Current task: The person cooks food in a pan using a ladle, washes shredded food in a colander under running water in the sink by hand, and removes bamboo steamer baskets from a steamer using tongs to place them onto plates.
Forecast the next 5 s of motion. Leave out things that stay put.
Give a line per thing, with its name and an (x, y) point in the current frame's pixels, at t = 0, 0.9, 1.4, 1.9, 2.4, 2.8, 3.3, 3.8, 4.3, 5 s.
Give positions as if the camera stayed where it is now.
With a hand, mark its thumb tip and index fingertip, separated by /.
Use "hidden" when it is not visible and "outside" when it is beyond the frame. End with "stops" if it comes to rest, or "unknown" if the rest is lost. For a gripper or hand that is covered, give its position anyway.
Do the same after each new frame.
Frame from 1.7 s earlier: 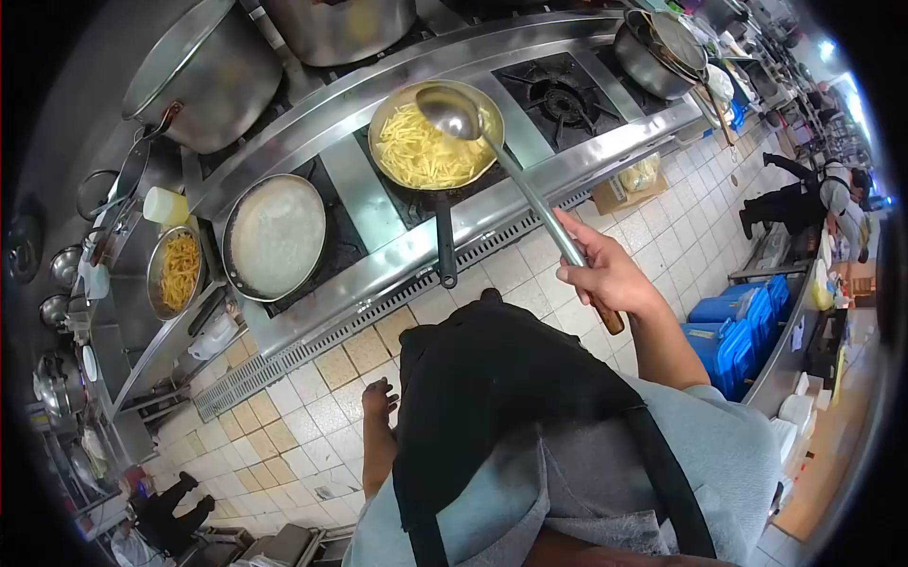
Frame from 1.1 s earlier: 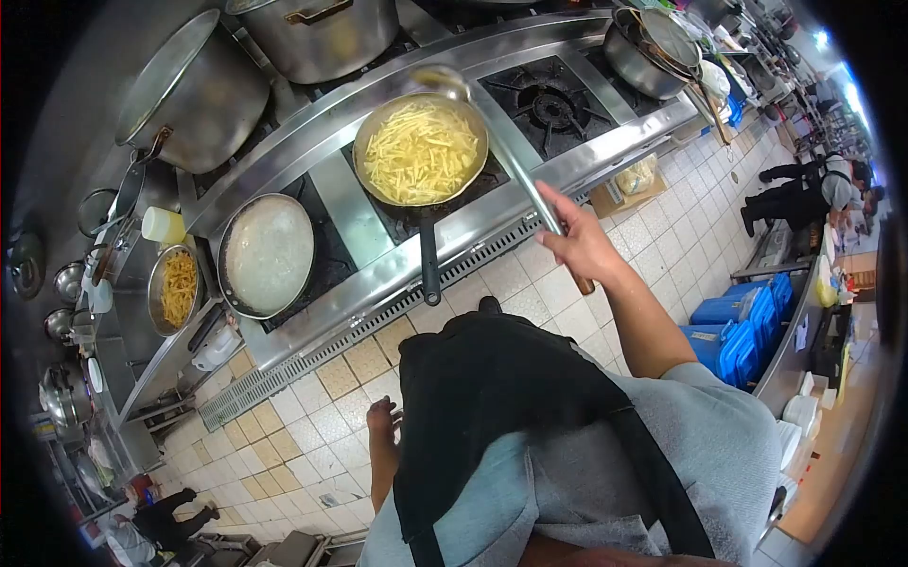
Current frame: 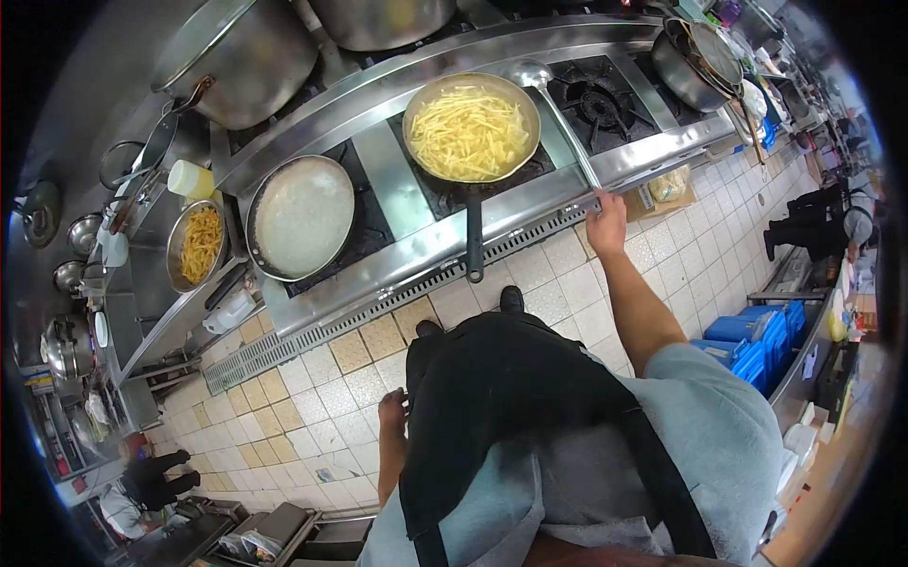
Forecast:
long steel ladle with wooden grip: (566, 130) (567, 152) (567, 152) (567, 152) (567, 152) (567, 152) (567, 152) (567, 152) (572, 133) (541, 135)
left hand: (403, 390)/(403, 390) (375, 388)/(377, 389) (385, 433)/(386, 436) (289, 388)/(292, 381) (194, 333)/(202, 324) (313, 386)/(315, 389) (289, 389)/(296, 394) (355, 424)/(364, 432) (345, 416)/(350, 420) (339, 411)/(346, 414)
right hand: (594, 211)/(600, 191) (552, 361)/(559, 349) (574, 429)/(577, 428) (494, 391)/(503, 380) (492, 439)/(497, 437) (483, 437)/(487, 433) (476, 395)/(485, 381) (568, 272)/(575, 261) (611, 217)/(620, 207) (582, 164)/(578, 183)

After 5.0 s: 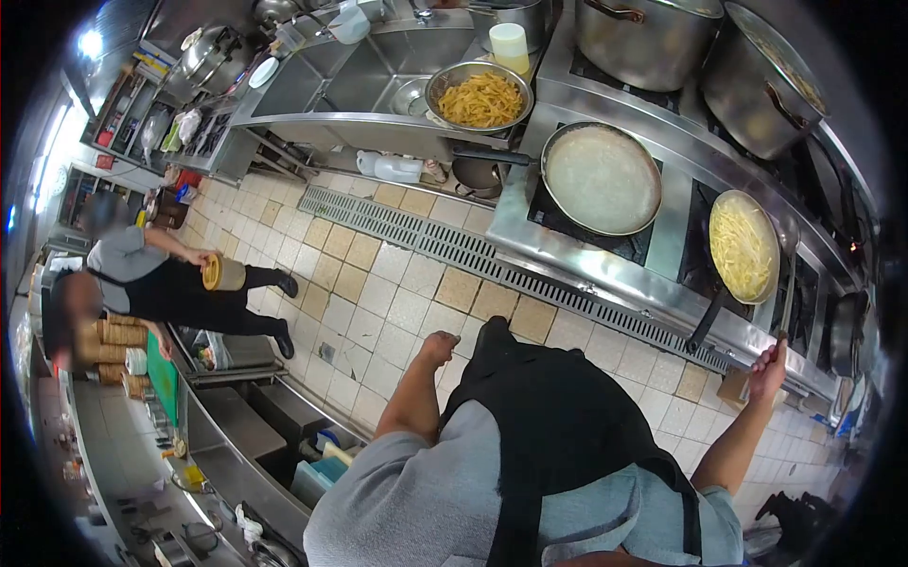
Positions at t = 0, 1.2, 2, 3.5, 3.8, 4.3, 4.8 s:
long steel ladle with wooden grip: (787, 305) (776, 285) (754, 309) (770, 330) (758, 344) (776, 308) (772, 327)
left hand: (459, 337)/(456, 343) (450, 363)/(447, 364) (458, 347)/(455, 345) (499, 303)/(496, 305) (483, 314)/(481, 309) (530, 324)/(526, 322) (522, 340)/(516, 338)
right hand: (784, 341)/(773, 349) (732, 355)/(742, 339) (745, 350)/(736, 339) (729, 381)/(734, 364) (716, 388)/(729, 371) (742, 359)/(750, 347) (761, 367)/(754, 351)

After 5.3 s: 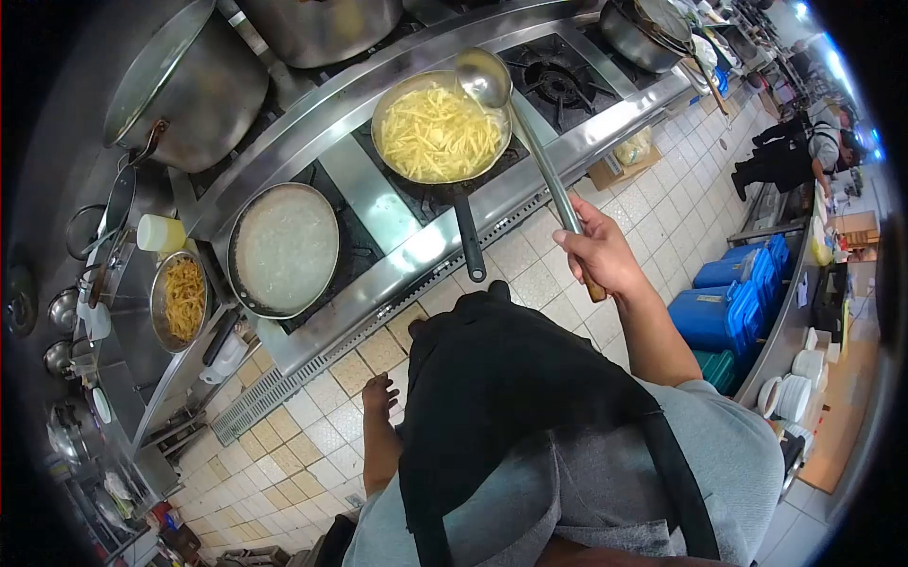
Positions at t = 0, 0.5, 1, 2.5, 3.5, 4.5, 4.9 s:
long steel ladle with wooden grip: (538, 159) (499, 180) (537, 141) (530, 108) stops
silver frying pan with black handle: (441, 128) (441, 128) (441, 128) (441, 128) (437, 130) (150, 312) (130, 349)
left hand: (385, 374)/(387, 375) (391, 385)/(391, 385) (390, 379)/(393, 380) (381, 403)/(381, 401) (396, 442)/(395, 439) (328, 509)/(335, 505) (318, 498)/(321, 492)
right hand: (560, 239)/(555, 203) (531, 229)/(519, 215) (569, 234)/(568, 190) (485, 226)/(460, 244) (467, 233)/(473, 233) (191, 418)/(189, 420) (156, 407)/(158, 407)

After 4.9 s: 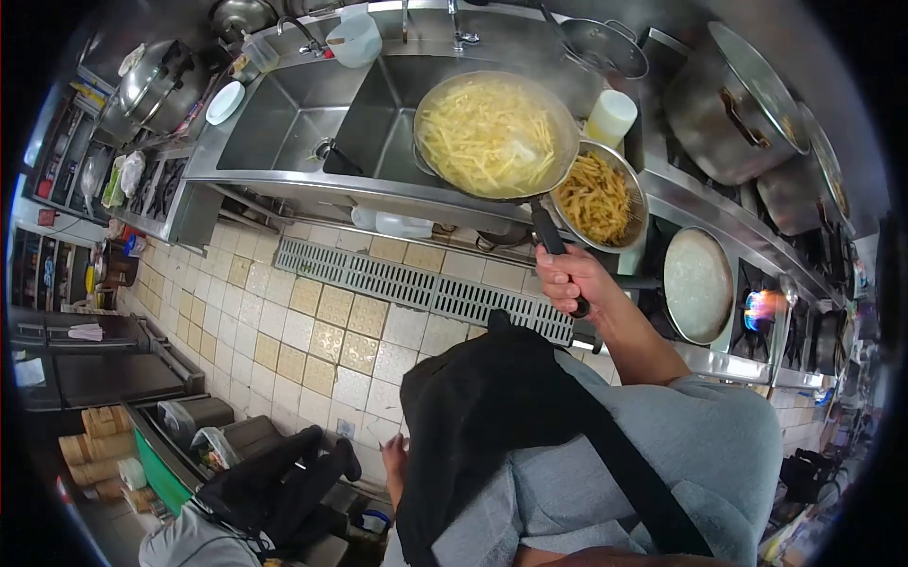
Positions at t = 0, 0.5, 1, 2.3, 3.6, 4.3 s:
silver frying pan with black handle: (497, 136) (441, 138) (448, 127) (392, 72) (432, 68) (430, 59)
left hand: (396, 434)/(399, 430) (324, 401)/(331, 406) (295, 276)/(299, 281) (335, 135)/(348, 147) (391, 139)/(394, 149) (387, 135)/(382, 136)
right hand: (550, 257)/(549, 258) (461, 207)/(470, 213) (453, 186)/(462, 192) (373, 133)/(372, 142) (485, 38)/(490, 32) (466, 381)/(463, 378)

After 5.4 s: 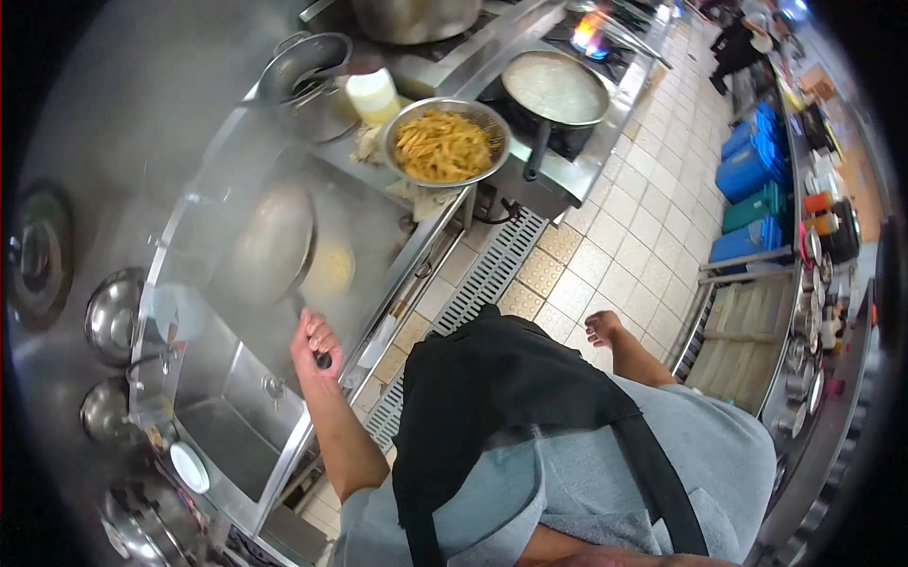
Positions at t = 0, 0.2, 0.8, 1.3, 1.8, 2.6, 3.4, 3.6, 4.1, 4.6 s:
silver frying pan with black handle: (272, 244) (271, 250) (209, 314) (281, 280) (531, 66) (602, 32) stops
left hand: (300, 313)/(303, 321) (305, 319)/(308, 328) (289, 400)/(281, 399) (368, 374)/(383, 389) (614, 177)/(619, 173) (646, 73)/(644, 75) (653, 90)/(653, 95) (659, 104)/(648, 108) (695, 256)/(689, 263) (709, 232)/(703, 239)
right hand: (588, 324)/(585, 324) (582, 339)/(577, 340) (561, 320)/(560, 322) (595, 326)/(594, 329) (680, 291)/(679, 292) (703, 310)/(702, 312) (673, 116)/(669, 116) (651, 106)/(645, 102) (631, 100)/(627, 97) (626, 98)/(623, 104)

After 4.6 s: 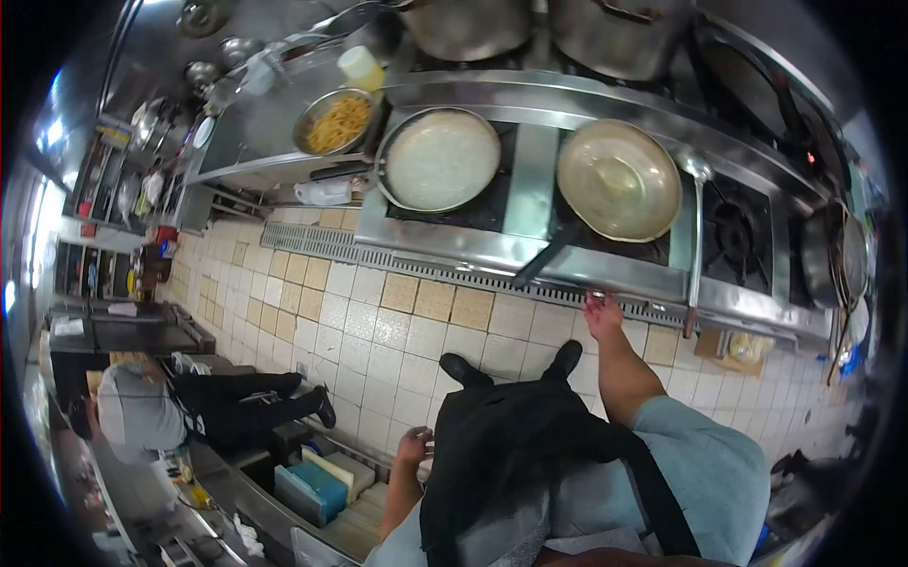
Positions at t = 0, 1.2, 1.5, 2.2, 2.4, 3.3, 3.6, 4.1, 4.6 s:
large steel colander bowl: (336, 123) (336, 123) (336, 123) (332, 121) (343, 116) (438, 126) (445, 147) (416, 123) (402, 125)
left hand: (429, 431)/(428, 427) (296, 379)/(302, 381) (283, 362)/(285, 363) (251, 261)/(254, 259) (257, 258)/(260, 257) (255, 246)/(253, 251) (256, 241)/(255, 247) (261, 242)/(261, 242) (262, 245)/(262, 242)
right hand: (609, 291)/(598, 291) (260, 239)/(264, 236) (243, 217)/(248, 214) (313, 148)/(324, 143) (320, 150)/(334, 144) (416, 165)/(437, 153) (423, 175)/(444, 181) (395, 167)/(412, 134) (387, 149)/(396, 111)

